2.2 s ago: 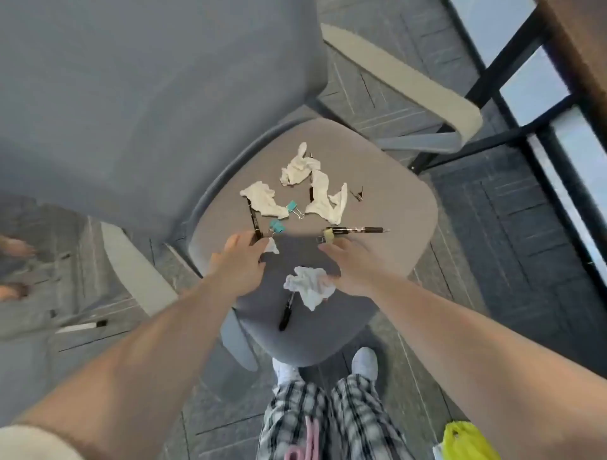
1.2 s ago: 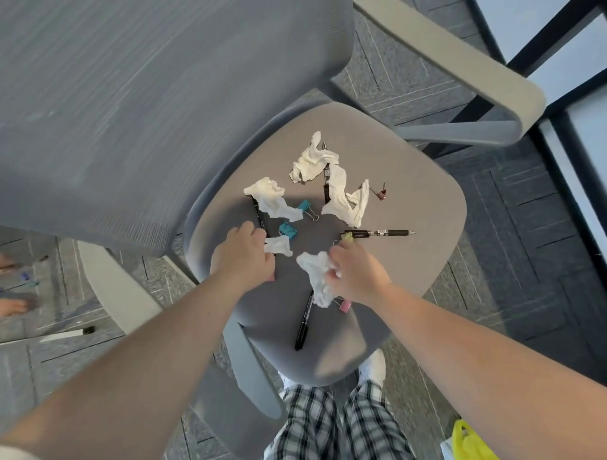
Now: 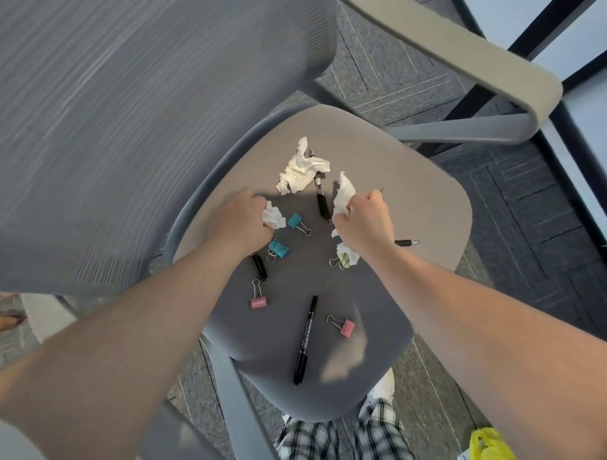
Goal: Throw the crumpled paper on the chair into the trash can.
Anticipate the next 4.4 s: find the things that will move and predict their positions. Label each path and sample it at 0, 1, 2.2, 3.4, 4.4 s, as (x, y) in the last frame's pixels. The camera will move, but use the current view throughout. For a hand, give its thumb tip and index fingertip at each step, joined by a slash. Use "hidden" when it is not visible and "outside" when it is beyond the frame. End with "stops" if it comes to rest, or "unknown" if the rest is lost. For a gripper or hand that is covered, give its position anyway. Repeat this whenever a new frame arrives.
crumpled white paper: (348, 254) (374, 242) outside outside hidden
crumpled white paper: (342, 196) (366, 201) outside hidden hidden
crumpled white paper: (302, 170) (309, 168) outside outside hidden
left hand: (266, 217)/(256, 220) (295, 175)/(289, 173) outside outside outside
right hand: (347, 213)/(351, 220) (391, 201)/(378, 200) outside outside outside

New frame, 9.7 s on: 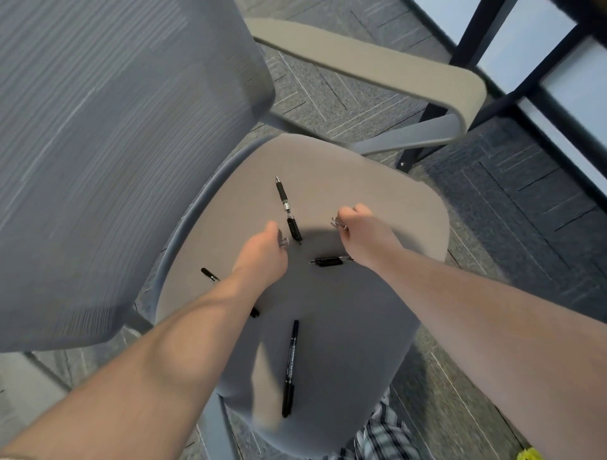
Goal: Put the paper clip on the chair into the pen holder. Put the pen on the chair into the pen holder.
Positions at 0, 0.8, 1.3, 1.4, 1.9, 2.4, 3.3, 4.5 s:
teal binder clip: (284, 242) outside hidden hidden hidden hidden hidden hidden
pink binder clip: (338, 222) outside hidden hidden hidden outside hidden hidden
left hand: (275, 244)/(274, 241) outside unknown
right hand: (348, 223)/(348, 227) outside unknown

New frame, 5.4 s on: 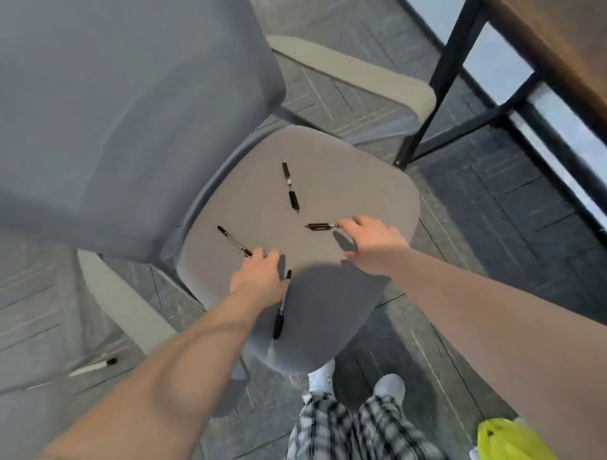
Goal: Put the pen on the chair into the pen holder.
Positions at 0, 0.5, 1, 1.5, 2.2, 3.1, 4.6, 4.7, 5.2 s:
black marker pen: (283, 305) (272, 318) (235, 224) (229, 229) (348, 167) outside outside outside hidden
black marker pen: (237, 243) (237, 243) (219, 229) (240, 273) (327, 220) outside outside outside hidden
black retractable pen: (330, 226) (328, 228) (295, 187) (288, 192) (410, 169) outside outside outside hidden
black retractable pen: (290, 186) (290, 186) (290, 186) (286, 180) (398, 169) outside outside outside hidden
left hand: (289, 279)/(277, 254) (284, 282)/(276, 274) (241, 233)/(231, 230) (239, 245)/(226, 238) (344, 184)/(345, 181) outside outside outside outside
right hand: (350, 250)/(341, 223) (338, 232)/(329, 223) (305, 197)/(309, 191) (296, 203)/(299, 193) (412, 187)/(407, 184) outside outside outside outside

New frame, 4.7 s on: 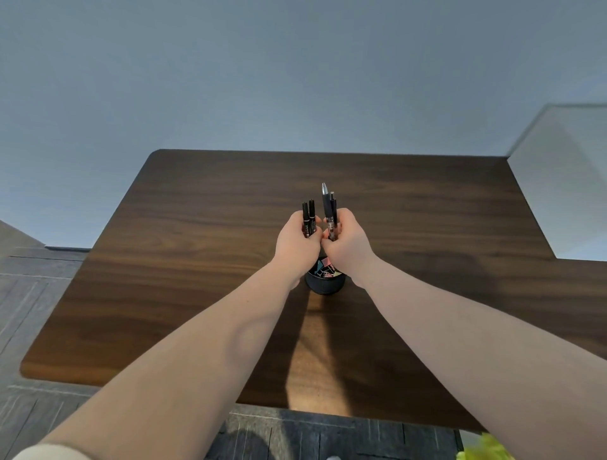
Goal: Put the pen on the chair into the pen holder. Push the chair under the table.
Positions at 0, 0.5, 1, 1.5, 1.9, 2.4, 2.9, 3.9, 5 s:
left hand: (317, 228)/(319, 218) (317, 238)/(304, 201) (344, 371)/(304, 316) outside unknown
right hand: (326, 236)/(323, 223) (333, 240)/(342, 203) (358, 361)/(351, 299) outside unknown

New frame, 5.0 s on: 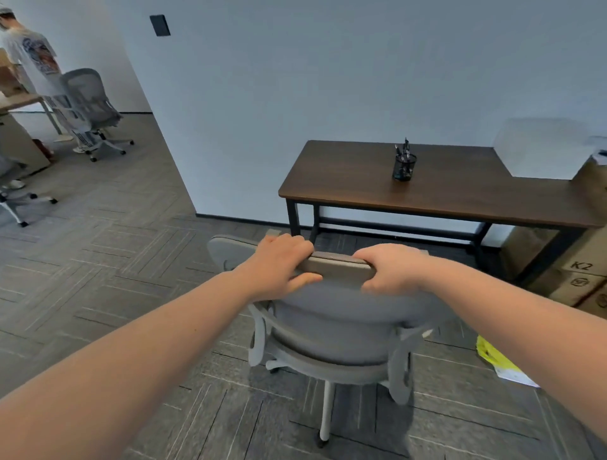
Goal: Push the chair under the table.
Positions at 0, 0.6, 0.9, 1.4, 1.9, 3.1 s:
gray office chair: (332, 322) (380, 313) (400, 308) (445, 295) (469, 274) (518, 247)
left hand: (322, 272)/(304, 260) (371, 285)/(337, 264) (398, 278)/(364, 256) (440, 258)/(406, 239) (469, 233)/(435, 217) (522, 206)/(483, 196)
right hand: (360, 285)/(351, 276) (423, 286)/(432, 274) (452, 285)/(469, 277) (492, 272)/(512, 261) (515, 249)/(525, 236) (561, 220)/(551, 192)

